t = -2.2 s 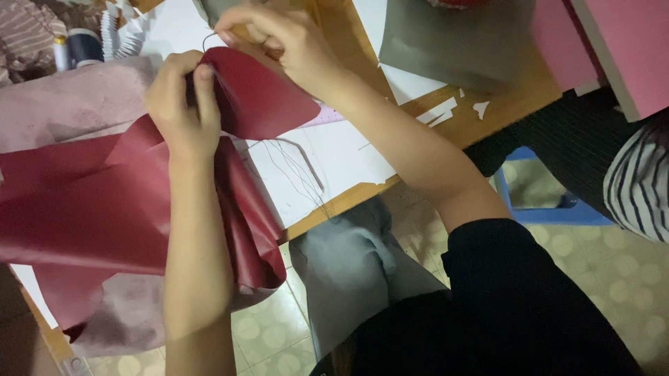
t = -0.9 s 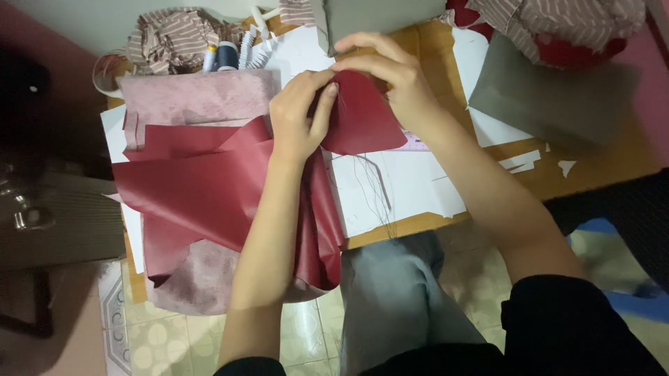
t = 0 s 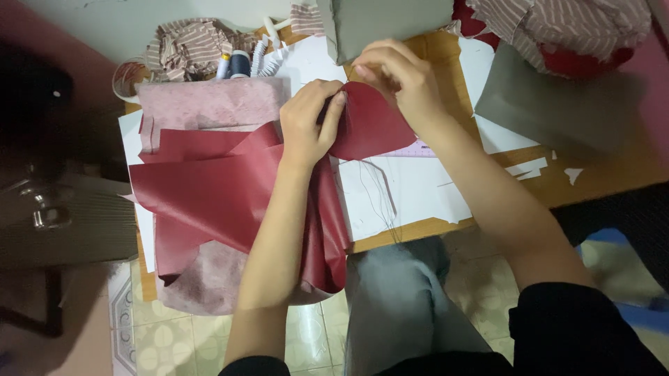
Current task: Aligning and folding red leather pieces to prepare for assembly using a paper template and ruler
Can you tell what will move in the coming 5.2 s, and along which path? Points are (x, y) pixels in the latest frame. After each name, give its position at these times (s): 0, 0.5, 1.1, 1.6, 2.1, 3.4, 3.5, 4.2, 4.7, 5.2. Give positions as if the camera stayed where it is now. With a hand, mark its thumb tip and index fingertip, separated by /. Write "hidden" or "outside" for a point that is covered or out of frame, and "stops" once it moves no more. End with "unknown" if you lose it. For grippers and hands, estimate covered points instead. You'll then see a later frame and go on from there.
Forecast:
right hand: (359, 67)/(358, 68) (368, 76)/(347, 83) (365, 66)/(346, 61) (368, 73)/(348, 84) (362, 67)/(359, 69) (366, 76)/(345, 84) (365, 77)/(350, 83) (365, 76)/(346, 84) (363, 67)/(359, 72) (358, 67)/(354, 55)

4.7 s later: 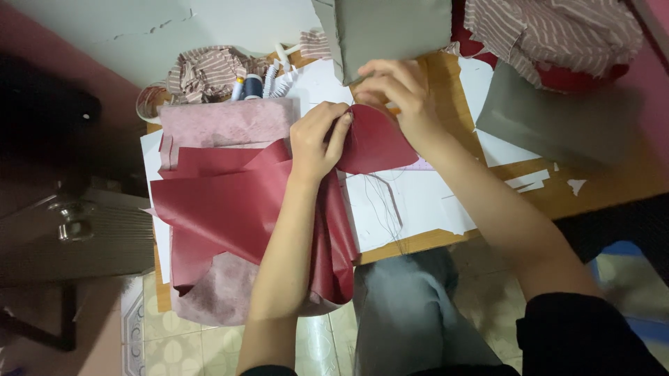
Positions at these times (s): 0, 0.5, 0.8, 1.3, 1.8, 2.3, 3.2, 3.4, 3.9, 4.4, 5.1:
left hand: (345, 114)/(348, 114) (345, 114)/(348, 114) (345, 115)/(347, 114) (344, 114)/(347, 116) (345, 114)/(348, 115) (344, 114)/(346, 114) (345, 115)/(347, 115) (342, 113)/(344, 115) (325, 106)/(330, 108) (339, 106)/(344, 107) (343, 108)/(349, 108)
right hand: (365, 89)/(361, 93) (360, 89)/(356, 78) (362, 100)/(348, 103) (363, 96)/(354, 100) (366, 77)/(367, 79) (363, 99)/(346, 102) (359, 88)/(360, 93) (361, 85)/(361, 90) (359, 95)/(352, 83) (356, 100)/(341, 87) (358, 97)/(346, 94)

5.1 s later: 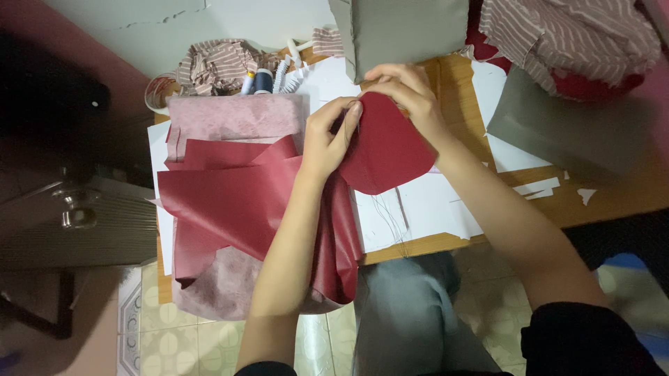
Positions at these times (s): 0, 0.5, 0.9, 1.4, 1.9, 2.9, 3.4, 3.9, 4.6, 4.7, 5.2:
right hand: (373, 97)/(361, 93) (373, 96)/(365, 93) (375, 92)/(370, 90) (391, 74)/(386, 77) (379, 91)/(360, 92) (379, 83)/(381, 87) (380, 92)/(359, 95) (387, 92)/(366, 105) (375, 98)/(372, 97) (374, 96)/(374, 97) (371, 102)/(382, 95)

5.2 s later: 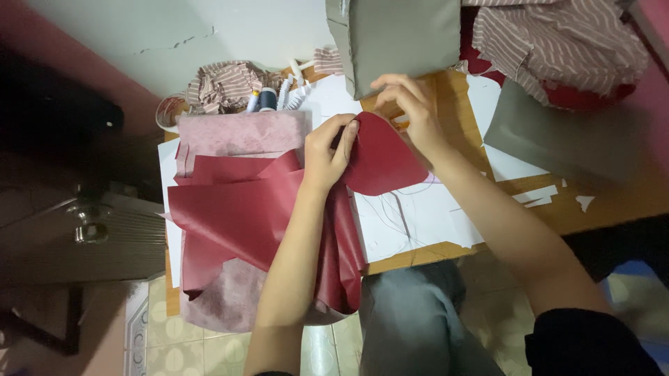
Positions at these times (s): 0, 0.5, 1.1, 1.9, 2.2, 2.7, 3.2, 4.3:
right hand: (368, 115)/(378, 108) (368, 109)/(368, 94) (366, 121)/(365, 110) (373, 104)/(372, 106) (376, 96)/(375, 87) (368, 119)/(361, 109) (368, 110)/(369, 106) (371, 103)/(374, 68)

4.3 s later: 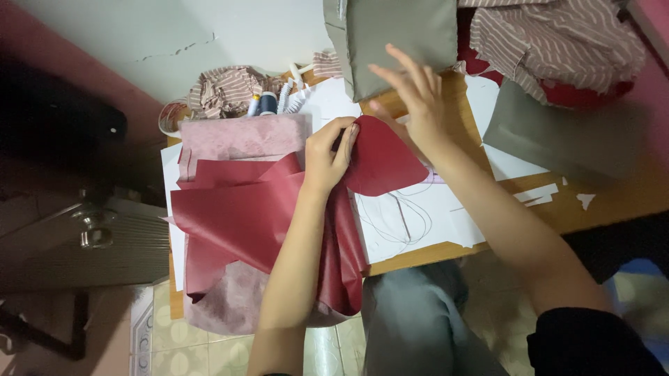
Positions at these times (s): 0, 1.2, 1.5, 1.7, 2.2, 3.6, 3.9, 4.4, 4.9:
right hand: (369, 105)/(371, 71) (368, 118)/(361, 111) (366, 120)/(361, 112) (382, 112)/(366, 100) (375, 139)/(356, 124) (373, 104)/(356, 93) (362, 121)/(354, 113) (364, 120)/(359, 113) (369, 105)/(364, 104)

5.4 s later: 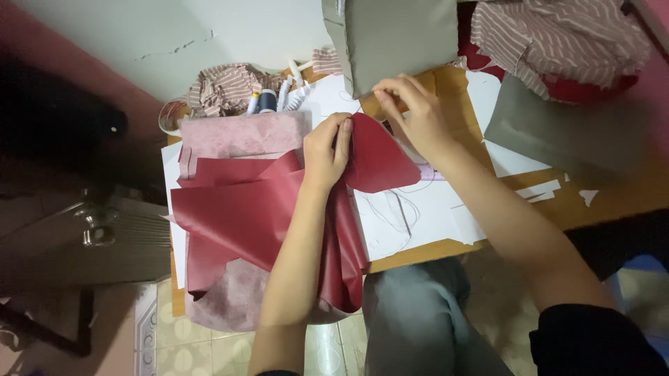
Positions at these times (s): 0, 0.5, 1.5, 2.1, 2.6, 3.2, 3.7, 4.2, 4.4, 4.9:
small red leather cutout pieces: (374, 155) (375, 153) (372, 152) (373, 150) (379, 134) (390, 91) (395, 84) (372, 121) (358, 113) (346, 107)
needle with dark thread: (391, 207) (393, 200) (400, 191) (385, 175) (399, 174) (395, 159) (393, 158) (389, 160) stops
left hand: (347, 118)/(356, 119) (347, 121)/(353, 120) (357, 118)/(347, 127) (322, 108)/(337, 128) (255, 103)/(286, 105) (283, 107)/(297, 96) (307, 119)/(305, 89) (360, 118)/(363, 107) (355, 118)/(355, 113) (343, 116)/(341, 113)
right hand: (376, 92)/(376, 88) (375, 94)/(370, 80) (362, 120)/(356, 114) (366, 123)/(357, 111) (388, 92)/(382, 80) (434, 44)/(434, 46) (431, 42)/(431, 41) (376, 93)/(376, 90) (377, 90)/(377, 89) (382, 84)/(386, 80)

